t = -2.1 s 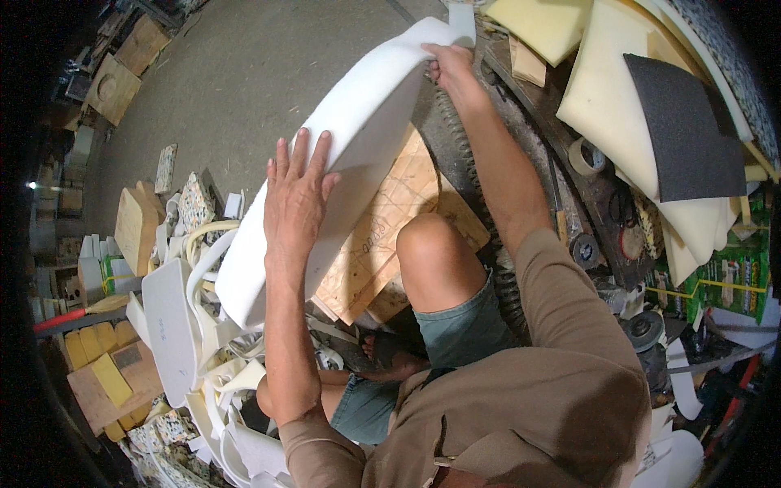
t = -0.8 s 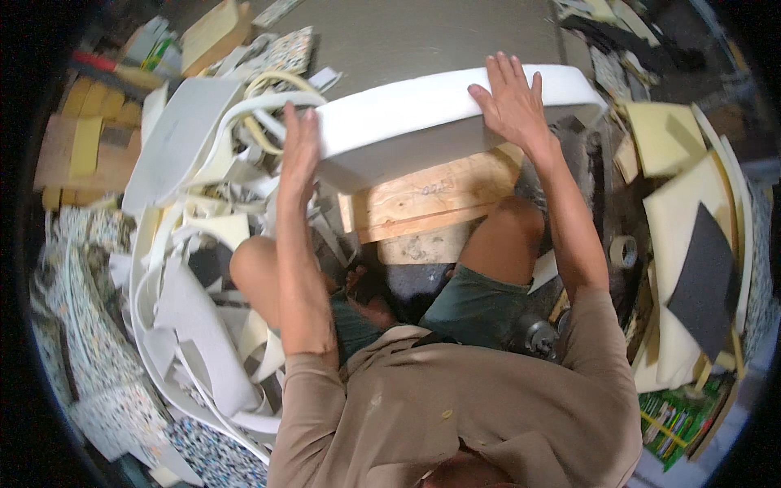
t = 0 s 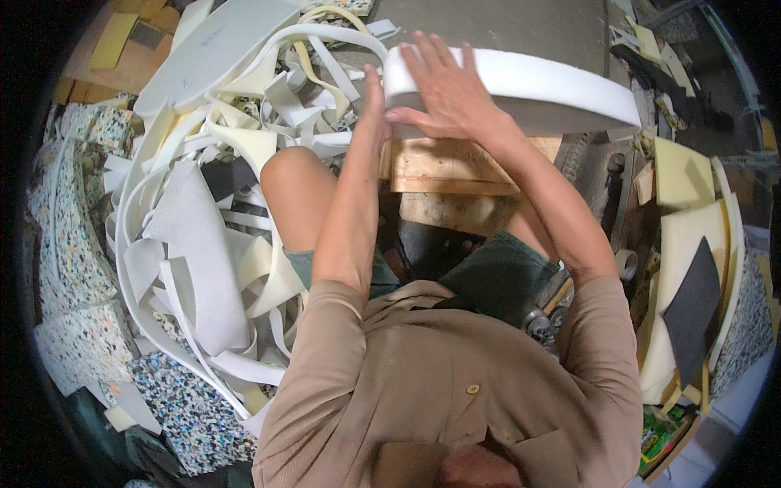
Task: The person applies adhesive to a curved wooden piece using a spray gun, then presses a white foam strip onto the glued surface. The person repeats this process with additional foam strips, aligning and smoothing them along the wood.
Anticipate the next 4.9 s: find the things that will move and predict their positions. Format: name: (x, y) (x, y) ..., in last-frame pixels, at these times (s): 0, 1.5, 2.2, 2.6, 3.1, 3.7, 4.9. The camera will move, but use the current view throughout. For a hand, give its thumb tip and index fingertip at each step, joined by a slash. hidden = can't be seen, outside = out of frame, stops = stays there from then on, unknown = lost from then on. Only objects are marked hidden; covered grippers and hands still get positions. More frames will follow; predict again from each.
curved wooden piece: (500, 110) (518, 101) (500, 116) (485, 85) (528, 89) (571, 153) (510, 136)
long white foam strip: (512, 79) (530, 80) (506, 85) (505, 27) outside (605, 40) (351, 43)
left hand: (368, 60)/(402, 68) (469, 107)/(454, 41) (402, 125)/(377, 64) (345, 97)/(307, 65) (442, 154)/(406, 124) (528, 137)/(448, 20) (461, 143)/(420, 95)
right hand: (389, 119)/(409, 45) (625, 125)/(628, 123) (618, 141)/(617, 135) (616, 92)/(628, 76) (559, 54)/outside (653, 163)/(638, 68) (516, 319)/(523, 323)

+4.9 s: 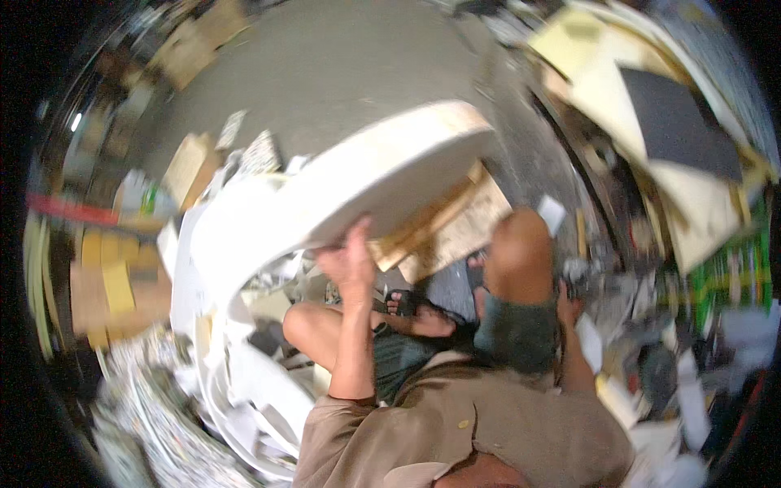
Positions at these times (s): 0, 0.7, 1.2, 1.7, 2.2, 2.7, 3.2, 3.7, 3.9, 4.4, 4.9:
curved wooden piece: (384, 183) (389, 206) (396, 214) (391, 216) (394, 207) (394, 188) (390, 190) (394, 190) (393, 188) stops
long white foam strip: (256, 220) (282, 247) (296, 256) (301, 251) (288, 247) (276, 250) (286, 241) (295, 232) (293, 225) (290, 223) (266, 226)
metal spray gun: hidden (643, 266) (440, 361) (448, 343) (506, 305) (571, 245) (552, 235) (467, 281) (421, 299) (416, 303) (533, 240)
left hand: (358, 218)/(317, 212) (385, 238)/(366, 216) (392, 243)/(380, 222) (397, 246)/(383, 220) (383, 249)/(351, 221) (369, 245)/(344, 221) (376, 239)/(363, 213) (387, 232)/(369, 208) (383, 229)/(364, 204) (380, 230)/(357, 204) (370, 233)/(338, 209)
right hand: (562, 282)/(573, 279) (680, 276)/(663, 266) (487, 417)/(479, 346) (487, 353)/(493, 349) (575, 269)/(526, 268) (607, 182)/(589, 214) (600, 180)/(575, 217) (531, 267)/(539, 272) (456, 328)/(472, 277) (451, 307)/(463, 294) (590, 183)/(557, 217)

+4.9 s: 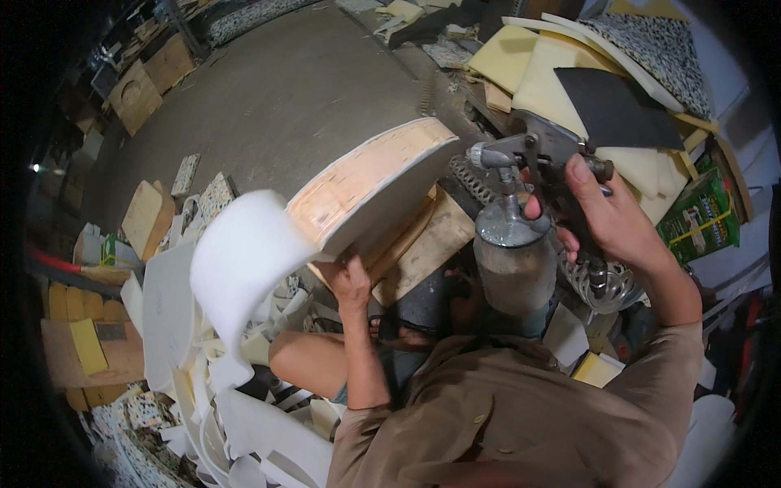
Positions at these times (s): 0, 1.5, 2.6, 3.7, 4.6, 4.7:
curved wooden piece: (366, 201) (337, 235) (314, 250) (301, 249) (299, 241) (296, 233)
long white foam strip: (244, 259) (206, 326) (177, 321) (183, 346) stops
metal spray gun: (525, 210) (547, 164) (545, 191) (511, 197) (594, 191) (576, 205)
left hand: (350, 254)/(315, 234) (317, 277)/(287, 262) (267, 292)/(241, 272) (247, 305)/(245, 292) (242, 300)/(235, 284) (237, 294)/(240, 281)
right hand: (563, 151)/(538, 190) (549, 135)/(539, 169) (567, 160)/(529, 202) (499, 176)/(510, 214) (630, 183)/(611, 180) (581, 216)/(579, 207)

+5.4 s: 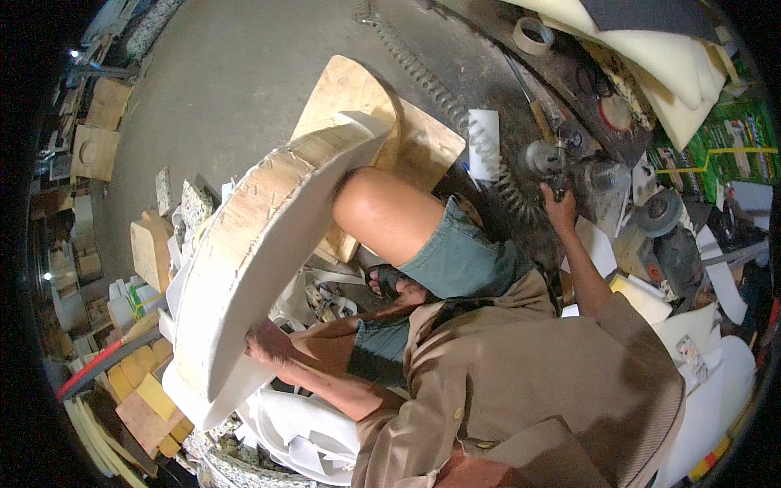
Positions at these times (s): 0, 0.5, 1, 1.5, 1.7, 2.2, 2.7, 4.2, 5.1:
curved wooden piece: (269, 250) (266, 248) (268, 239) (269, 239) (269, 236) (270, 243) (256, 235) (256, 284) (268, 277)
long white foam strip: (201, 403) (189, 406) (176, 401) (177, 403) (180, 401) (178, 399) (186, 342) (188, 181) (227, 161)
left hand: (249, 323)/(236, 315) (254, 324)/(243, 323) (247, 329)/(233, 329) (242, 323)/(226, 322) (248, 319)/(232, 311) (250, 311)/(226, 310) (266, 279)/(225, 295) (245, 287)/(175, 323) (219, 301)/(166, 271)
right hand: (541, 184)/(559, 181) (430, 152)/(430, 144) (396, 136)/(395, 128) (392, 132)/(389, 129) (391, 128)/(387, 124) (398, 127)/(398, 119) (330, 59)/(307, 38) outside outside/(344, 7)

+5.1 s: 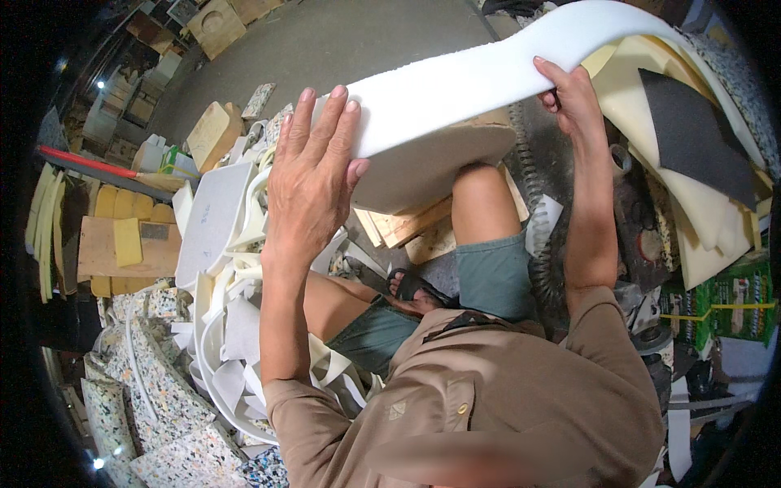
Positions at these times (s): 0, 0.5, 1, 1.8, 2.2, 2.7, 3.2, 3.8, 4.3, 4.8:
curved wooden piece: (421, 165) (440, 153) (443, 152) (453, 149) (457, 160) (463, 159) (418, 155) (375, 173) (351, 213) (414, 157)
long white foam strip: (439, 91) (480, 75) (472, 100) (468, 107) (487, 109) (486, 115) (443, 106) (387, 136) (345, 186) (398, 121)
left hand: (365, 155)/(355, 104) (412, 147)/(412, 90) (397, 144)/(419, 90) (437, 140)/(441, 87) (476, 128)/(482, 91) (474, 132)/(488, 101) (376, 139)/(386, 99) (295, 182)/(290, 138) (189, 262)/(209, 269) (295, 223)/(319, 216)
right hand: (536, 58)/(534, 70) (590, 39)/(582, 23) (554, 86)/(558, 88) (529, 107)/(530, 111) (536, 110)/(537, 114) (515, 120)/(515, 120) (517, 97)/(511, 94) (496, 128)/(480, 133) (464, 127)/(454, 131) (496, 46)/(502, 61)

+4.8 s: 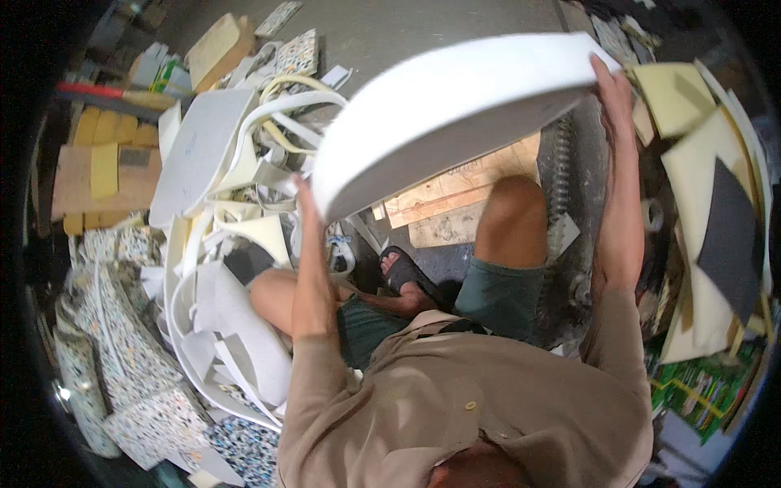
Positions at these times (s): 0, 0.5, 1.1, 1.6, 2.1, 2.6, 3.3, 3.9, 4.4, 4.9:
curved wooden piece: (451, 140) (463, 148) (476, 150) (484, 148) (504, 138) (513, 140) (523, 132) (499, 135) (474, 144) (464, 134)
long white foam strip: (445, 91) (461, 110) (449, 108) (489, 116) (513, 96) (522, 103) (535, 94) (518, 102) (481, 107) (463, 103)
long knife with wooden handle: (612, 251) (612, 251) (612, 251) (612, 251) (612, 251) (612, 251) (612, 251) (597, 224) (613, 210) (608, 248)
left hand: (290, 175)/(319, 169) (315, 175)/(323, 172) (401, 182)/(390, 147) (406, 185)/(399, 153) (465, 162)/(465, 122) (476, 150)/(484, 112) (476, 128)/(471, 93) (502, 85)/(475, 77) (489, 75)/(477, 77) (477, 66)/(469, 69)
right hand: (594, 56)/(588, 72) (591, 68)/(589, 73) outside (620, 62)/(616, 56) (597, 67)/(591, 64) (592, 77)/(586, 76) (588, 141)/(583, 152) (589, 247)/(590, 251) (601, 229)/(608, 221) (591, 251)/(603, 237)

